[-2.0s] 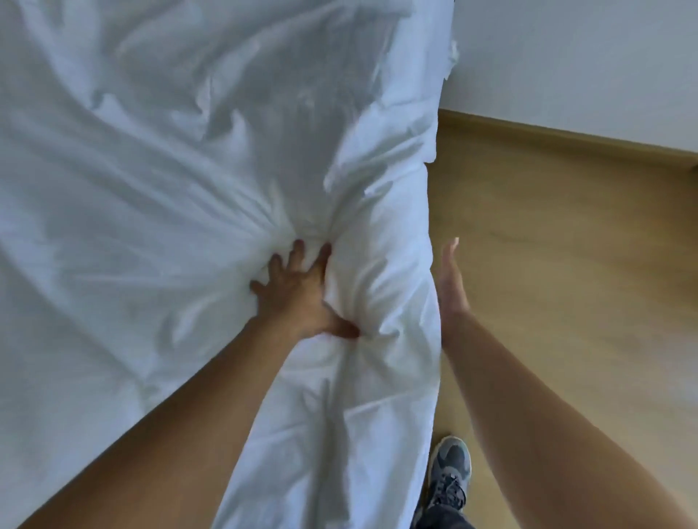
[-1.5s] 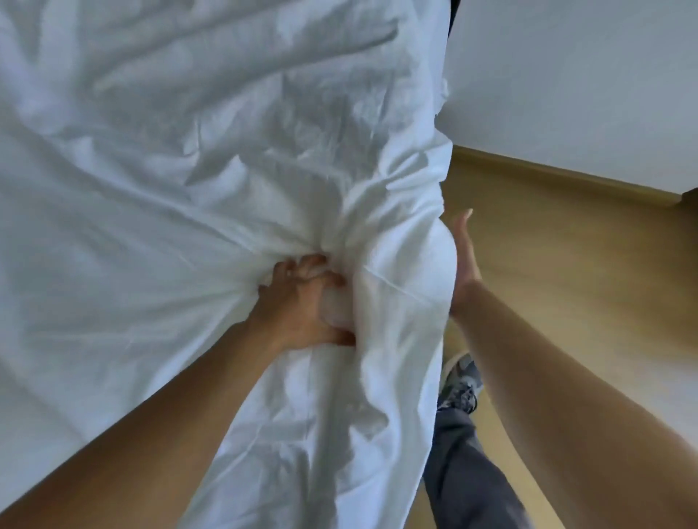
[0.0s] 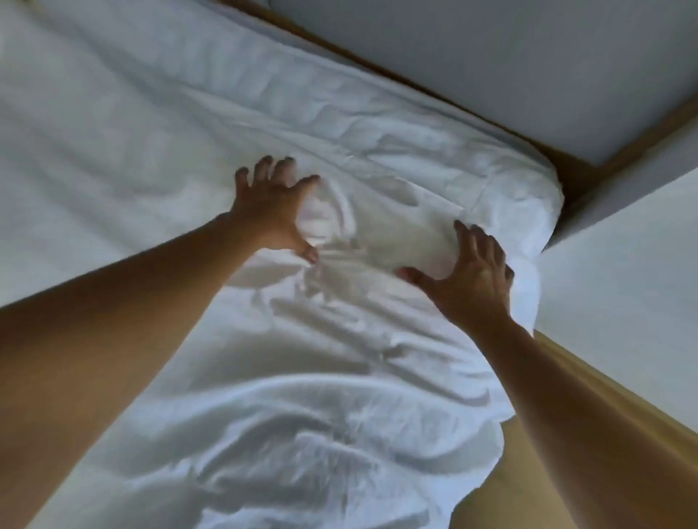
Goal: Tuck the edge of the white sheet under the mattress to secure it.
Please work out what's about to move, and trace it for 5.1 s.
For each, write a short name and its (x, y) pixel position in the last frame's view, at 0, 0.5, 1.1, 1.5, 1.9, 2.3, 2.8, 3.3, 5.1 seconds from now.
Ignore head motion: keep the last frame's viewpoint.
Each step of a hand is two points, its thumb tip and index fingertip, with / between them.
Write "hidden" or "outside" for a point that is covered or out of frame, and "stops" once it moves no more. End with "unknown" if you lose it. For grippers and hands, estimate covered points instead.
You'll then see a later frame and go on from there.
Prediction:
white sheet-covered duvet: (256, 311) (112, 244) (89, 242) (167, 265) (183, 400) outside outside outside outside
left hand: (323, 260)/(313, 183) (319, 221)/(296, 163) (331, 158)/(291, 147) (414, 250)/(361, 248) (597, 356)/(491, 333) (510, 510)/(470, 452) outside outside outside
right hand: (402, 268)/(459, 225) (360, 236)/(402, 207) (341, 212)/(357, 221) (345, 226)/(369, 232) (478, 316)/(481, 301) (380, 439)/(394, 351) outside outside outside

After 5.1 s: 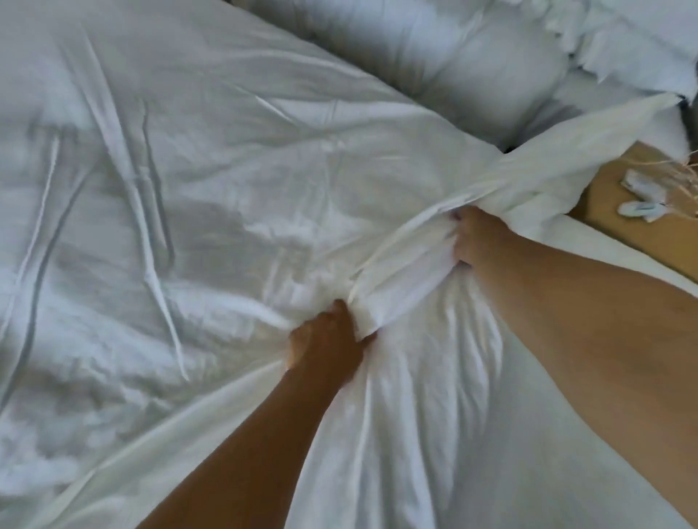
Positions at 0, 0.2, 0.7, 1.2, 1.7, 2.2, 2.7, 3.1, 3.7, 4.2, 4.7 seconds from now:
white sheet-covered duvet: (251, 251) (263, 207) (246, 187) (295, 190) (322, 183) (348, 162) (343, 149) (287, 209) (21, 412) outside outside
left hand: (373, 329)/(335, 310) (321, 282)/(304, 281) (299, 269)/(294, 267) (295, 262)/(287, 284) (421, 183)/(434, 161) (406, 102)/(405, 66) (431, 159)/(415, 131) (327, 221)/(294, 182) outside/(79, 520) outside unknown
right hand: (450, 196)/(466, 210) (436, 130)/(441, 133) (344, 140)/(359, 151) (408, 174)/(431, 166) (445, 199)/(462, 187) (443, 204)/(461, 190) (443, 205)/(460, 192) (444, 197)/(459, 191) (115, 491)/(214, 414) (81, 497)/(187, 441) outside

